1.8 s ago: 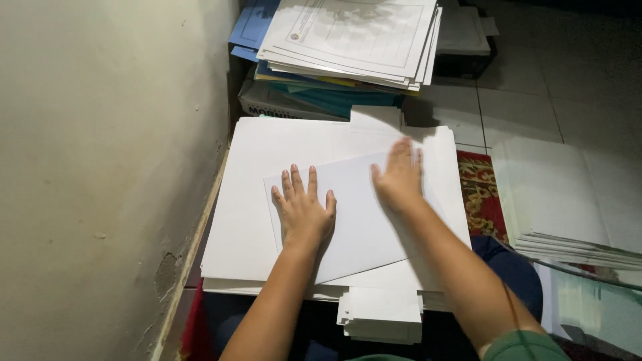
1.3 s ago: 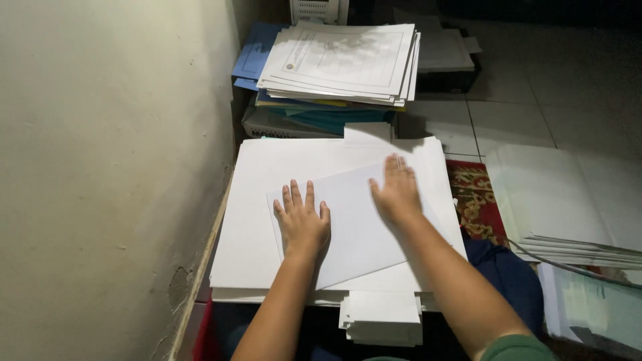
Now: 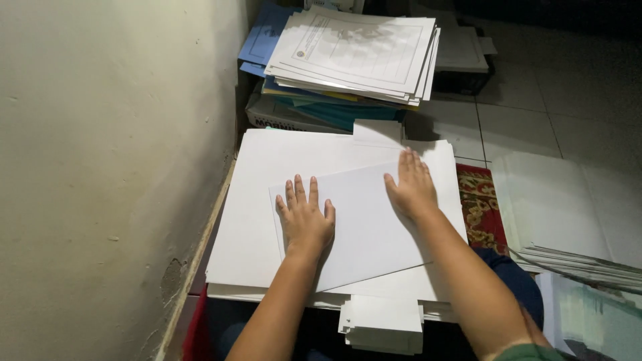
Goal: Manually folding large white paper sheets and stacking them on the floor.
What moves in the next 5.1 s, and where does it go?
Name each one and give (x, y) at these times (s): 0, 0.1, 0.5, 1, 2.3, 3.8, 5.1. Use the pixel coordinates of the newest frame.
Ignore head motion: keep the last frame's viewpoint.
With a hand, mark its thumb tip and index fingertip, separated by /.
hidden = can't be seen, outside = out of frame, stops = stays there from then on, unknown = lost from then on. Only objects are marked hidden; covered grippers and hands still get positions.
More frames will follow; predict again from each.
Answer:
left hand: (328, 202)/(313, 181) (328, 203)/(313, 181) (334, 254)/(319, 226) (305, 202)/(273, 186) (324, 214)/(310, 190) (334, 208)/(318, 183) (317, 203)/(294, 184)
right hand: (384, 176)/(403, 156) (392, 186)/(409, 166) (405, 206)/(417, 179) (404, 204)/(416, 181) (328, 211)/(326, 181) (362, 216)/(369, 189) (398, 209)/(418, 188)

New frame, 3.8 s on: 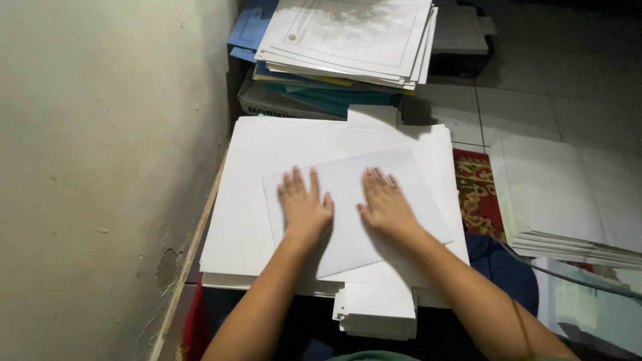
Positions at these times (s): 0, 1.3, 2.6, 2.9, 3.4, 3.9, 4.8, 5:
left hand: (328, 196)/(312, 171) (309, 192)/(287, 173) (307, 191)/(286, 172) (310, 194)/(290, 173) (294, 192)/(278, 171) (305, 184)/(292, 163) (304, 184)/(281, 163) (303, 183)/(280, 166)
right hand: (357, 204)/(363, 177) (393, 196)/(414, 175) (372, 160)/(391, 141) (394, 186)/(413, 166) (395, 190)/(414, 167) (317, 181)/(325, 155) (409, 237)/(431, 215) (414, 229)/(436, 212)

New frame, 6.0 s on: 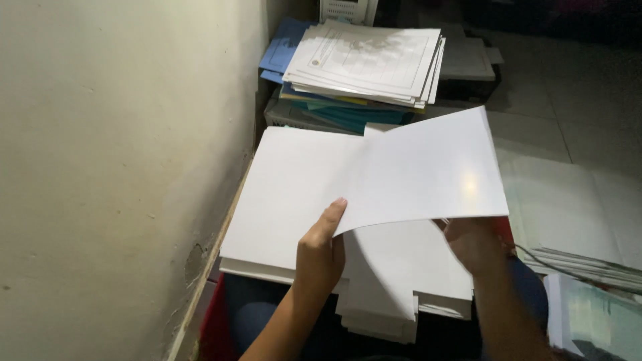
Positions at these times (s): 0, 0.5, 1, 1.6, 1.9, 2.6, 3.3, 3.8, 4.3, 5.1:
white paper folder with printed cover: (426, 175) (364, 179) (345, 149) (341, 172) (372, 67) (354, 72) stops
large white folder sheet with tabs: (326, 191) (326, 191) (326, 191) (326, 191) (326, 191) (326, 191) (363, 199) (360, 198) stops
left hand: (332, 229)/(342, 202) (328, 207)/(314, 196) (302, 204)/(322, 191) (317, 217)/(339, 244) (322, 213)/(339, 208) (339, 227)/(346, 218) (359, 245)/(362, 232) (359, 252)/(369, 230) (370, 256)/(370, 232) (360, 246)/(366, 245)
right hand: (479, 206)/(462, 181) (427, 240)/(423, 226) (417, 182)/(415, 169) (412, 207)/(423, 193) (437, 102)/(436, 98) (434, 253)/(445, 236) (459, 239)/(468, 224) (388, 310)/(386, 270) (378, 252)/(377, 245) (405, 290)/(398, 266)

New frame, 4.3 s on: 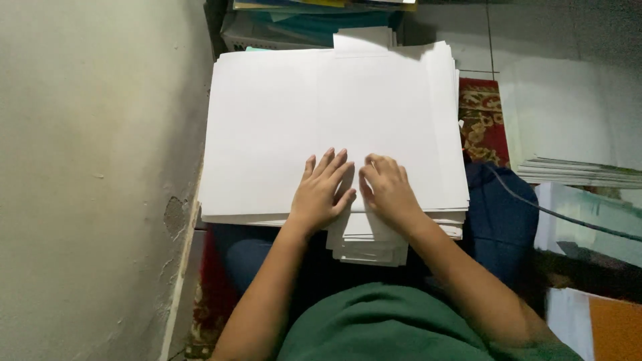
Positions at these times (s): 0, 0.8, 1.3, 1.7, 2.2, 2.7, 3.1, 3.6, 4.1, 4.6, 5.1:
large white folder sheet with tabs: (332, 131) (327, 131) (328, 130) (330, 128) (332, 125) (329, 126) (332, 127) (337, 131) (325, 120) (264, 138) (242, 139)
left hand: (355, 191)/(353, 165) (343, 183)/(350, 180) (352, 187)/(352, 174) (349, 185)/(346, 156) (350, 184)/(350, 155) (345, 185)/(350, 157) (348, 186)/(351, 158) (365, 213)/(374, 189) (367, 187)/(374, 183) (331, 205)/(337, 188) (341, 205)/(356, 183)
right hand: (364, 186)/(363, 178) (392, 223)/(384, 200) (367, 214)/(365, 182) (363, 186)/(372, 155) (358, 185)/(365, 152) (354, 182)/(362, 151) (351, 178)/(360, 146) (408, 180)/(419, 162) (443, 191)/(449, 159) (363, 195)/(363, 154) (361, 164)/(358, 139)

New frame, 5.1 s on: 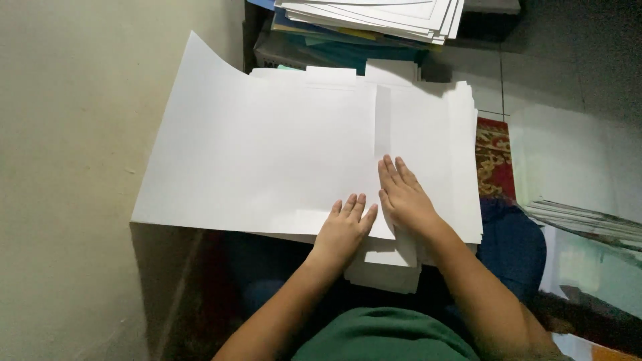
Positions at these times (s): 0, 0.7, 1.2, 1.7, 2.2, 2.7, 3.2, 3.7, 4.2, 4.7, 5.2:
large white folder sheet with tabs: (276, 153) (274, 155) (274, 155) (273, 155) (275, 157) (310, 167) (404, 208) (370, 182) (368, 179) stops
left hand: (358, 227)/(375, 207) (360, 231)/(377, 213) (362, 231)/(377, 214) (361, 230)/(377, 211) (361, 232)/(378, 211) (367, 240)/(385, 225) (355, 252)/(379, 236) (296, 156)/(273, 128) (356, 161)/(338, 137) (352, 159)/(344, 135) (353, 159)/(334, 135)
right hand: (381, 190)/(380, 165) (375, 170)/(382, 146) (376, 140)/(385, 119) (380, 170)/(385, 142) (376, 118)/(384, 93) (449, 149)/(436, 135) (532, 165)/(500, 159) (441, 177)/(455, 158) (416, 181)/(431, 161) (386, 141)/(398, 121) (427, 173)/(438, 149)

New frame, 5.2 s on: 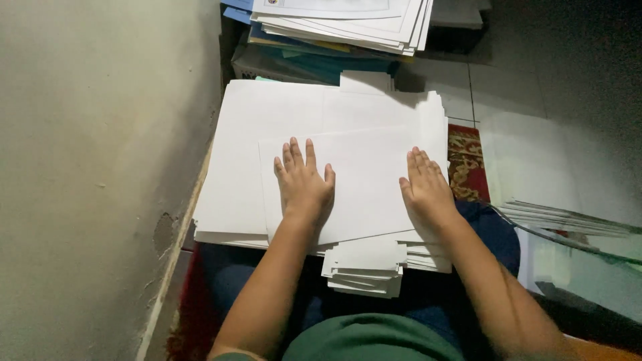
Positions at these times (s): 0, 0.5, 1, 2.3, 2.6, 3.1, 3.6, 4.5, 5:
left hand: (327, 166)/(308, 144) (321, 162)/(310, 140) (288, 172)/(267, 154) (312, 156)/(292, 137) (308, 157)/(288, 139) (306, 158)/(290, 137) (310, 155)/(290, 136) (366, 179)/(361, 156) (293, 147)/(278, 129)
right hand: (400, 178)/(410, 155) (326, 163)/(326, 138) (395, 175)/(407, 152) (390, 156)/(405, 139) (391, 174)/(414, 155) (314, 168)/(316, 139) (371, 142)/(392, 123) (387, 175)/(405, 154) (394, 175)/(413, 156)

